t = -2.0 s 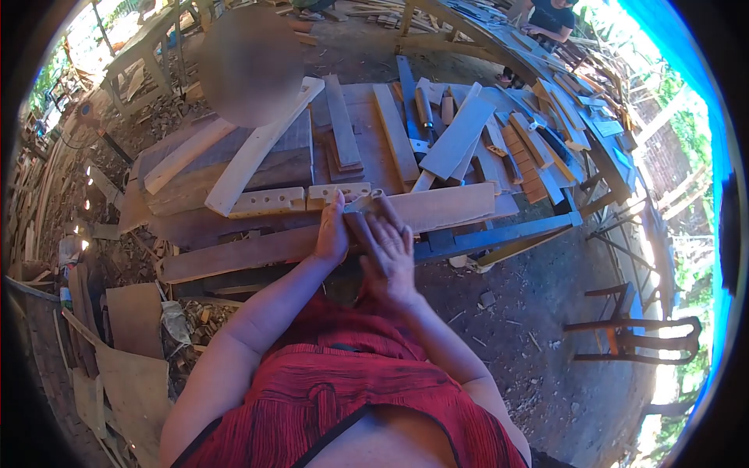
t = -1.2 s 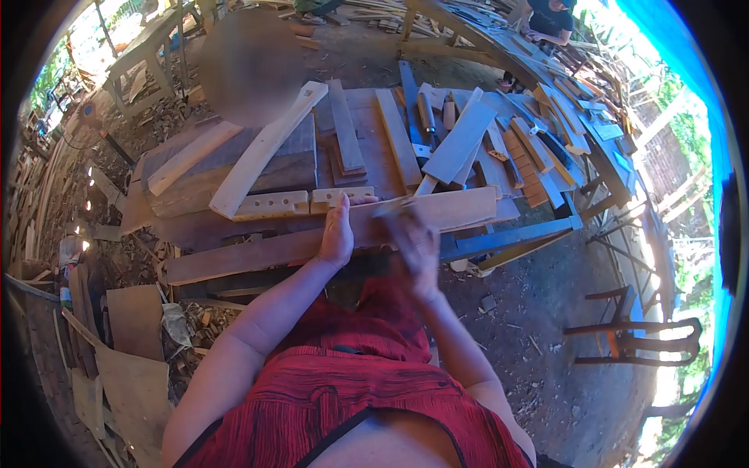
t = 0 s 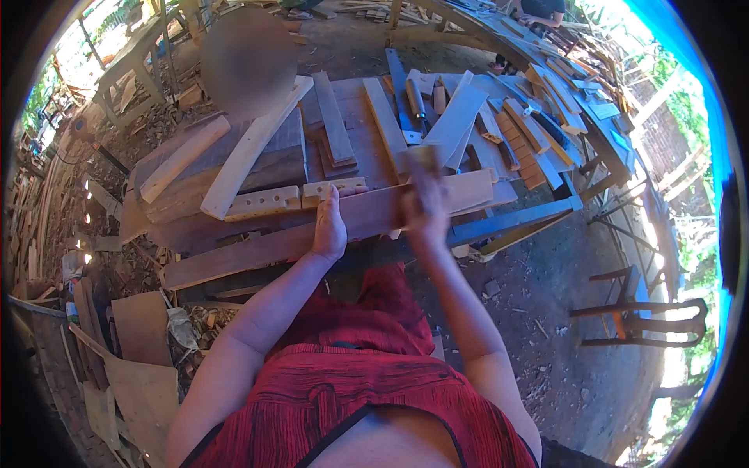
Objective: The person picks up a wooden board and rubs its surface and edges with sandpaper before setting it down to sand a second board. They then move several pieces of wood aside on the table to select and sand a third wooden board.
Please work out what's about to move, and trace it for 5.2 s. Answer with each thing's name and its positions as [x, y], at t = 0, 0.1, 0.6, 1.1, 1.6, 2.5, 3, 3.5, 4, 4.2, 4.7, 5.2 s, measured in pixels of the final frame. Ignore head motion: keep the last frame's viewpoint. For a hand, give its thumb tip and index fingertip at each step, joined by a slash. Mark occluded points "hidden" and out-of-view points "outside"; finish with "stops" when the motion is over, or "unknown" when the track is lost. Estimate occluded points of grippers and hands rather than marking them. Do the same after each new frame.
folded brown sandpaper: [421, 173] [360, 192] [476, 181] [485, 181] [399, 211] [472, 195] [489, 188] [367, 220] [481, 181] [365, 203] [497, 194] [464, 196]
right hand: [412, 198]/[418, 171] [368, 223]/[367, 191] [458, 193]/[466, 170] [471, 196]/[477, 178] [389, 237]/[393, 207] [456, 202]/[463, 183] [470, 193]/[478, 174] [369, 248]/[366, 217] [461, 184]/[471, 166] [368, 225]/[374, 193] [480, 196]/[490, 179] [447, 209]/[458, 187]

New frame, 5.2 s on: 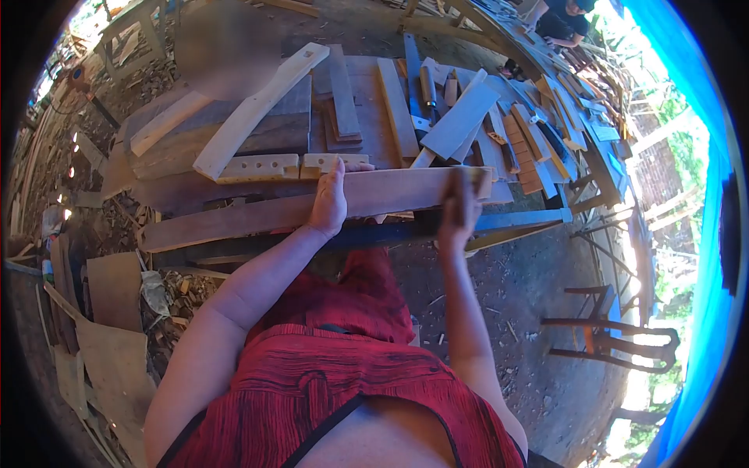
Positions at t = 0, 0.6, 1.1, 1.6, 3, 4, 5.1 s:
folded brown sandpaper: [467, 190] [397, 183] [417, 187] [495, 189] [499, 179] [504, 202] [502, 200]
wide brown wooden board: [412, 188] [419, 188] [416, 190] [412, 189] [411, 190] [419, 187] [350, 161]
left hand: [333, 158]/[367, 171] [323, 163]/[351, 165] [332, 159]/[366, 172] [334, 159]/[368, 172] [335, 160]/[368, 173] [379, 172]/[381, 164] [291, 209]/[314, 189]
right hand: [448, 200]/[462, 180] [390, 206]/[396, 173] [399, 208]/[414, 182] [477, 190]/[486, 175] [481, 179]/[491, 160] [490, 204]/[503, 189] [485, 203]/[500, 188]

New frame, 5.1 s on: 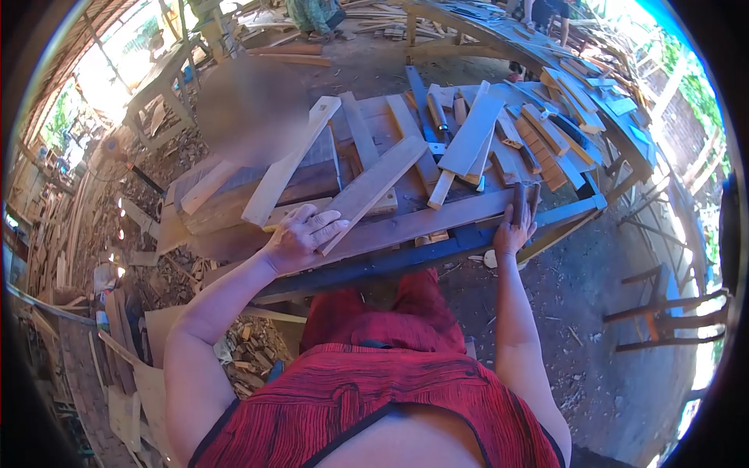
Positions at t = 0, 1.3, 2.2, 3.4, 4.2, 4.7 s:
folded brown sandpaper: [525, 201] [525, 191] [394, 142] [298, 221] [305, 223] [382, 157]
wide brown wooden board: [372, 193] [339, 194] [331, 198] [340, 194] [351, 185] [339, 202]
left hand: [329, 242]/[345, 222] [288, 251]/[280, 208] [282, 239]/[286, 212] [283, 244]/[285, 215] [287, 243]/[286, 213] [292, 250]/[292, 214]
right hand: [511, 208]/[522, 190] [517, 189]/[522, 175] [386, 156]/[383, 142] [312, 242]/[296, 218] [319, 243]/[304, 220] [370, 182]/[371, 161]

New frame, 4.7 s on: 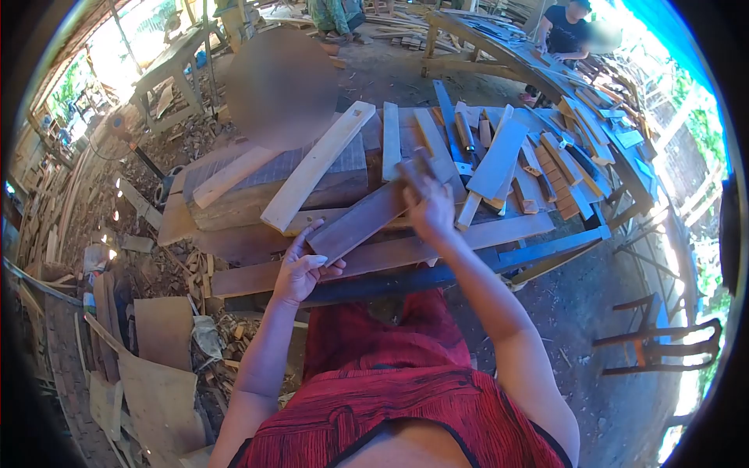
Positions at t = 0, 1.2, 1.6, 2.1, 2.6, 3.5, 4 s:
folded brown sandpaper: [418, 173] [409, 226] [550, 196] [544, 202] stops
wide brown wooden board: [372, 215] [383, 207] [391, 218] [417, 210] [415, 144] stops
left hand: [322, 261]/[322, 222] [331, 264]/[329, 222] [354, 259]/[347, 234] [398, 253]/[399, 238] [439, 160]/[429, 164] [411, 175]/[399, 153] [404, 170]/[385, 149]
right hand: [403, 197]/[407, 176] [411, 260]/[408, 233] [542, 204]/[543, 197] [533, 206]/[542, 195] stops

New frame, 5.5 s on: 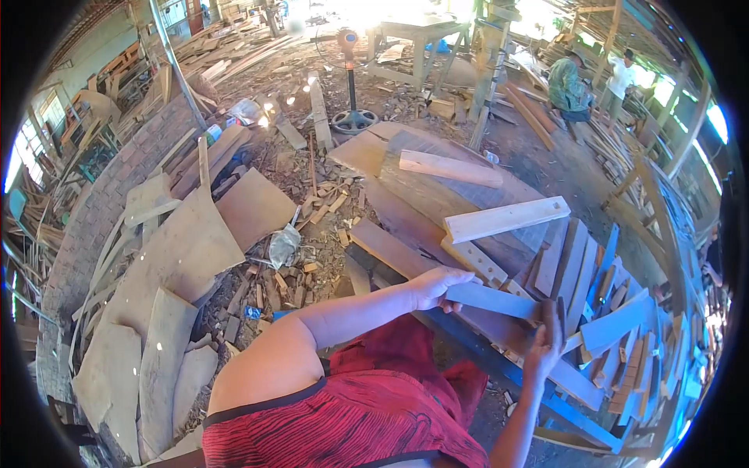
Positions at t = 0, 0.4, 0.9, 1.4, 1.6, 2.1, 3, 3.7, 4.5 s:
folded brown sandpaper: [552, 318] [509, 301] [480, 297] [540, 309] [501, 311] [654, 375] [520, 302] [552, 324] [588, 306]
narrow thin wooden board: [494, 301] [505, 302] [517, 306] [482, 296] [519, 308] [505, 309] [526, 305] [520, 305] [569, 280]
left hand: [471, 274]/[479, 287] [472, 267]/[479, 283] [466, 263]/[473, 282] [455, 264]/[460, 280] [459, 272]/[463, 280] [453, 267]/[458, 277] [470, 260]/[478, 274] [474, 273]/[480, 282] [539, 279]/[544, 276]
right hand: [547, 328]/[558, 310] [501, 318]/[508, 292] [466, 322]/[476, 294] [519, 315]/[539, 293] [480, 332]/[500, 308] [655, 371]/[656, 362] [502, 317]/[520, 295] [530, 336]/[544, 319] [568, 312]/[583, 301]

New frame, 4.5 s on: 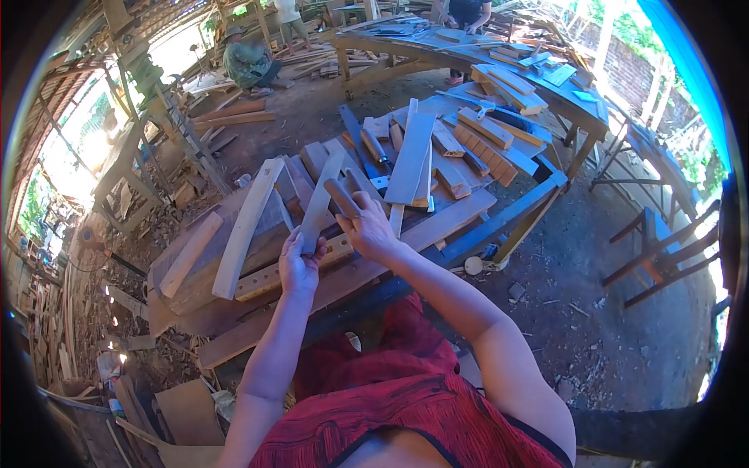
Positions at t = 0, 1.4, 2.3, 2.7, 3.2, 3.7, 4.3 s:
folded brown sandpaper: [348, 194] [347, 207] [341, 204] [332, 215] [354, 188] [357, 184] [361, 192]
narrow thin wooden board: [321, 199] [322, 210] [321, 205] [322, 221] [324, 239] [333, 226] [330, 228]
left hand: [297, 235]/[301, 226] [252, 368]/[221, 367] [335, 255]/[309, 248] [321, 267]/[302, 256] [319, 285]/[306, 276] [324, 277]/[307, 266] [322, 283]/[303, 267]
right hand: [340, 220]/[341, 197] [340, 229]/[339, 208] [331, 215]/[350, 204] [328, 228]/[320, 212] [341, 208]/[336, 189] [352, 218]/[360, 204] [631, 152]/[635, 151]

